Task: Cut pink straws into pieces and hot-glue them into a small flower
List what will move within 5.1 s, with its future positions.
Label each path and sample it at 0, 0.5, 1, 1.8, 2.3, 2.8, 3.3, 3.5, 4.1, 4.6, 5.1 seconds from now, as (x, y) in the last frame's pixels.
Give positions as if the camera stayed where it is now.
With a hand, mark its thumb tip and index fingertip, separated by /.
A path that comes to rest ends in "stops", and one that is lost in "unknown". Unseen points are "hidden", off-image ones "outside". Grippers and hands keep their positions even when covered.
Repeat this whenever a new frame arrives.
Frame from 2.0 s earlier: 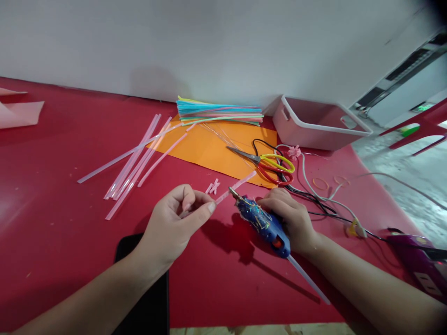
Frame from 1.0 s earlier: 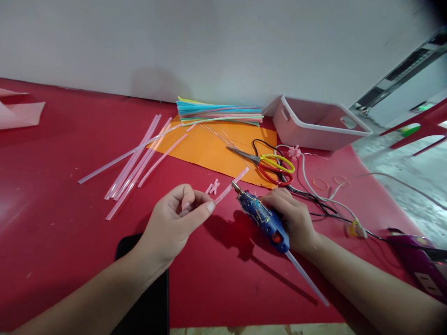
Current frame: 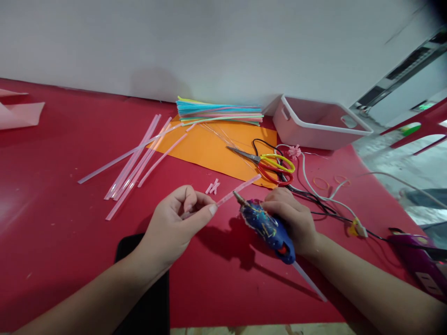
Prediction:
blue hot glue gun: (267, 229) (261, 230) (262, 224) (282, 217) (282, 248) stops
red and yellow handled scissors: (264, 162) (264, 162) (264, 162) (264, 162) (266, 163) (272, 177) (287, 209) (273, 207) (258, 212) (254, 212) (248, 205)
short pink straw: (237, 191) (235, 189) (233, 189) (219, 174) (221, 182) (209, 172) (204, 175) (210, 181) (211, 187) (209, 190) (202, 190)
left hand: (214, 205)/(186, 215) (213, 205)/(187, 215) (213, 206)/(186, 215) (212, 196)/(204, 187) (206, 198)/(189, 198) (197, 188)/(176, 194) (194, 191)/(174, 196) (197, 198)/(179, 199) stops
right hand: (263, 216)/(257, 216) (256, 217)/(252, 215) (259, 211)/(255, 213) (286, 216)/(275, 203) (291, 172)/(284, 165) unknown

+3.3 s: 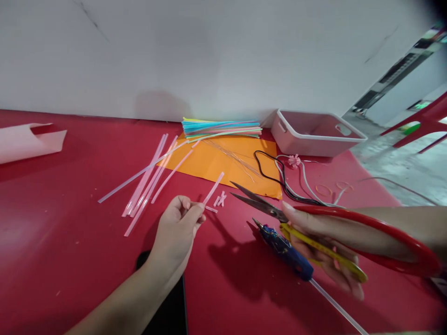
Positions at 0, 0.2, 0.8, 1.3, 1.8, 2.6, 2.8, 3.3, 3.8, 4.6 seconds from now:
red and yellow handled scissors: (290, 221) (278, 219) (265, 223) (261, 223) (256, 217) (271, 217) (272, 218) (273, 216) (274, 216) (267, 174)
short pink straw: (213, 190) (219, 195) (220, 200) (218, 203) (211, 203) (212, 201) (210, 201) (205, 194) (201, 187) (208, 189)
left hand: (204, 205)/(186, 211) (208, 212)/(191, 213) (211, 215)/(195, 213) (209, 215)/(195, 214) (209, 213)/(193, 214) (205, 210)/(190, 211) (205, 208)/(190, 210) (201, 203)/(185, 207) (200, 200)/(184, 208) (206, 203)/(202, 199)
right hand: (272, 200)/(301, 252) (260, 208)/(296, 251) (248, 215)/(283, 251) (245, 212)/(277, 251) (238, 204)/(274, 239) (253, 192)/(287, 243) (252, 197)/(287, 241) (254, 191)/(292, 248) (261, 190)/(287, 252) (285, 184)/(277, 182)

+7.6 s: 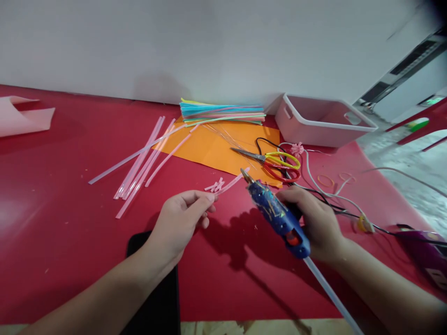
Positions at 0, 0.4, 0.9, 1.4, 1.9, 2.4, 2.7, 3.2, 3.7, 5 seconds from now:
blue hot glue gun: (278, 217) (261, 230) (260, 231) (262, 231) (263, 230) (264, 229) (264, 229) (265, 227) (268, 225) (272, 221)
short pink straw: (231, 183) (234, 185) (239, 188) stops
right hand: (274, 217)/(273, 206) (258, 223)/(255, 214) (257, 226)/(255, 215) (259, 223)/(256, 214) (260, 222)/(257, 213) (260, 223)/(257, 214) (261, 222)/(259, 214) (261, 221)/(261, 214) (263, 218)/(263, 212) (265, 214)/(268, 210)

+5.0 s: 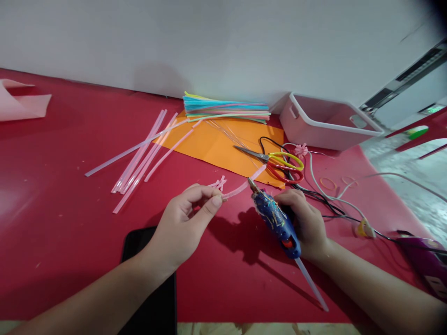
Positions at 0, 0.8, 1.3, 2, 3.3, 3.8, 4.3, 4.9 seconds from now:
blue hot glue gun: (277, 222) (276, 223) (274, 227) (275, 228) hidden hidden (323, 216) (326, 223)
short pink straw: (245, 185) (245, 185) (245, 186) (244, 186) (238, 182) (256, 219) (251, 218) (246, 201)
left hand: (222, 197)/(222, 203) (221, 196)/(221, 203) (221, 197)/(221, 204) (222, 197)/(223, 204) (218, 194)/(220, 207) (237, 220)/(233, 232) (237, 227)/(241, 228) (237, 214)/(237, 217)

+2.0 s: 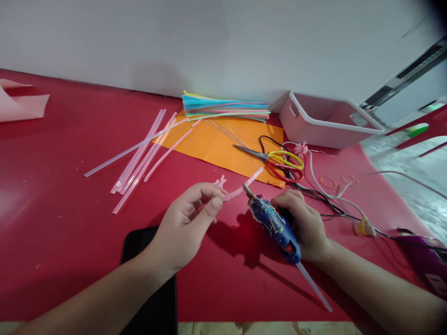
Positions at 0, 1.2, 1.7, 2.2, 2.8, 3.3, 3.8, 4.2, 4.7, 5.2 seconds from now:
blue hot glue gun: (275, 227) hidden hidden (323, 215) (327, 222) (285, 243) stops
short pink straw: (244, 186) (238, 181) (256, 219) (252, 218) (246, 201) (253, 196) (253, 197) (253, 197) (255, 197) (257, 199)
left hand: (222, 197)/(223, 204) (218, 194)/(220, 206) (238, 220)/(233, 232) (237, 227)/(242, 228) (237, 214)/(237, 217) (238, 220)/(238, 215) (235, 219)/(235, 218) (234, 217)/(235, 217) (232, 215)/(237, 217) (229, 213)/(236, 215)

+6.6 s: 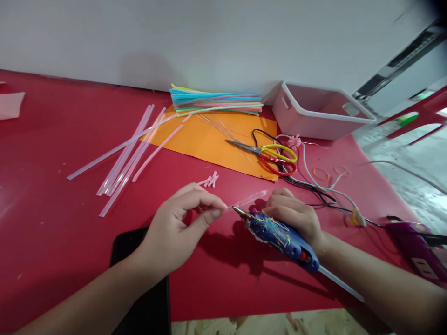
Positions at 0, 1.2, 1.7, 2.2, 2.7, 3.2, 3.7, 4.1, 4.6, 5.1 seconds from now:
short pink straw: (247, 200) (246, 200) (246, 200) (246, 199) (246, 198) (244, 197) (243, 194) stops
left hand: (217, 207)/(224, 211) (217, 207)/(224, 213) (216, 207)/(223, 213) (216, 208)/(224, 213) (216, 207)/(223, 212) (217, 209)/(222, 212) (221, 213)/(224, 215) stops

